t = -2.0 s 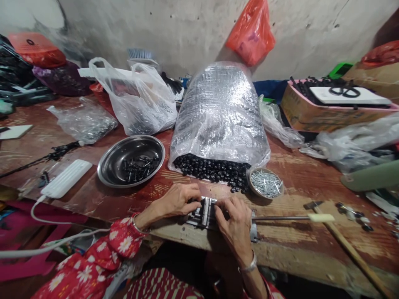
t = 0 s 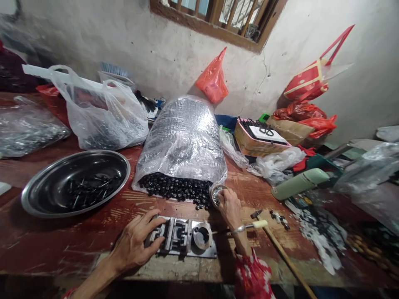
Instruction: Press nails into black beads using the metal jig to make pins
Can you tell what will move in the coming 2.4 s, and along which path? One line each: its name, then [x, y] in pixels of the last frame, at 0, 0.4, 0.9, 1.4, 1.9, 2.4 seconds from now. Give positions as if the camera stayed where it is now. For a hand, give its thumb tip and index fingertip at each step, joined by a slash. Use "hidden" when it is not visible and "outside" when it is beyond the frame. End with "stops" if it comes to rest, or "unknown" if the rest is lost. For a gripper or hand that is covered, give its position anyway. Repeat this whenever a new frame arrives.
right hand: [221, 195]/[220, 197] [218, 190]/[218, 190] [227, 191]/[225, 193] [230, 197]/[230, 193] [193, 222]/[190, 215] [182, 224]/[177, 220]

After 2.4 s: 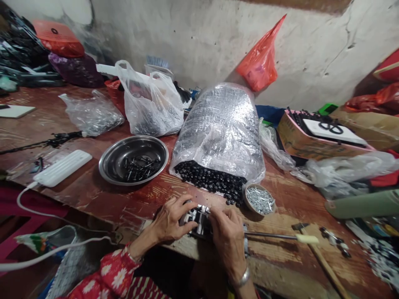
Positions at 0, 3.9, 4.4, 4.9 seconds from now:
metal jig lever with cream handle: [281, 236] hidden hidden [267, 269]
left hand: [194, 222]/[197, 205] [197, 239]/[194, 204] [196, 227]/[195, 204] [192, 223]/[200, 219]

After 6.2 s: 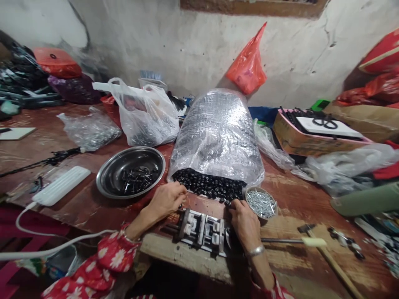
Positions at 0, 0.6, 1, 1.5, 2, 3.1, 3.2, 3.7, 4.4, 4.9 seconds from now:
left hand: [181, 194]/[183, 197] [178, 204]/[182, 207] [175, 213]/[187, 210] [169, 210]/[172, 209] [164, 216]/[169, 212] [189, 230]/[194, 229] [189, 231]/[194, 229] [199, 209]/[200, 209] [208, 196]/[209, 194] [193, 218]/[199, 219]
right hand: [233, 208]/[232, 209] [232, 207]/[228, 208] [233, 221]/[231, 216] [222, 242]/[217, 232] [220, 240]/[218, 233] [214, 241]/[211, 239] [214, 240]/[212, 240] [232, 218]/[228, 217] [227, 207]/[226, 207] [224, 229]/[217, 227]

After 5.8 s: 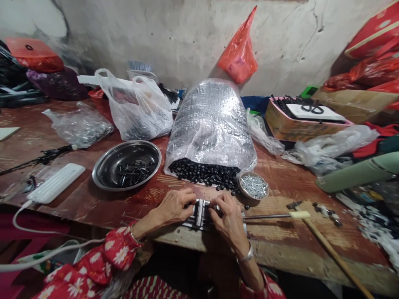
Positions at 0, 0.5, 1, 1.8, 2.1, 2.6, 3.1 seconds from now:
left hand: [190, 206]/[193, 207] [192, 204]/[194, 206] [192, 204]/[195, 204] [203, 204]/[206, 195] [204, 206]/[209, 206] [197, 215]/[199, 218] [199, 218]/[200, 217]
right hand: [213, 208]/[211, 207] [230, 202]/[225, 203] [245, 182]/[241, 184] [228, 195]/[228, 199] [215, 202]/[215, 207] [202, 202]/[201, 207] [218, 201]/[211, 199]

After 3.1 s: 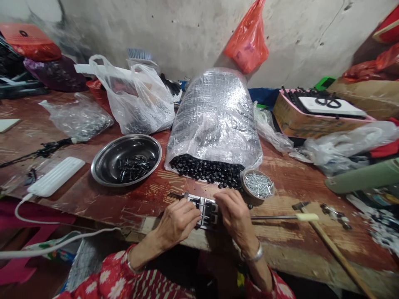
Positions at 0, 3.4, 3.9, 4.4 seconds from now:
metal jig lever with cream handle: [281, 218] hidden hidden [278, 269]
left hand: [199, 217]/[201, 216] [196, 228]/[194, 196] [195, 216]/[195, 197] [190, 213]/[199, 210]

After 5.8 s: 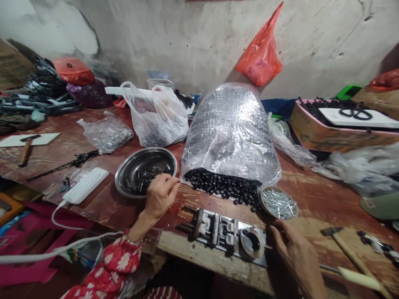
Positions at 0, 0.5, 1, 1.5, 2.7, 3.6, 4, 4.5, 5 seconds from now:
left hand: [178, 184]/[179, 182] [193, 189]/[196, 186] [200, 233]/[209, 232] [203, 232]/[209, 228] [196, 203]/[200, 203] [205, 219]/[212, 217] [208, 220]/[214, 219] [209, 219]/[213, 218] [209, 229]/[212, 217]
right hand: [272, 228]/[272, 225] [265, 238]/[264, 230] [233, 244]/[224, 237] [231, 244]/[229, 233] [240, 203]/[238, 205] [240, 217]/[238, 212] [230, 226]/[229, 228] [227, 224]/[227, 227] [227, 229]/[227, 223]

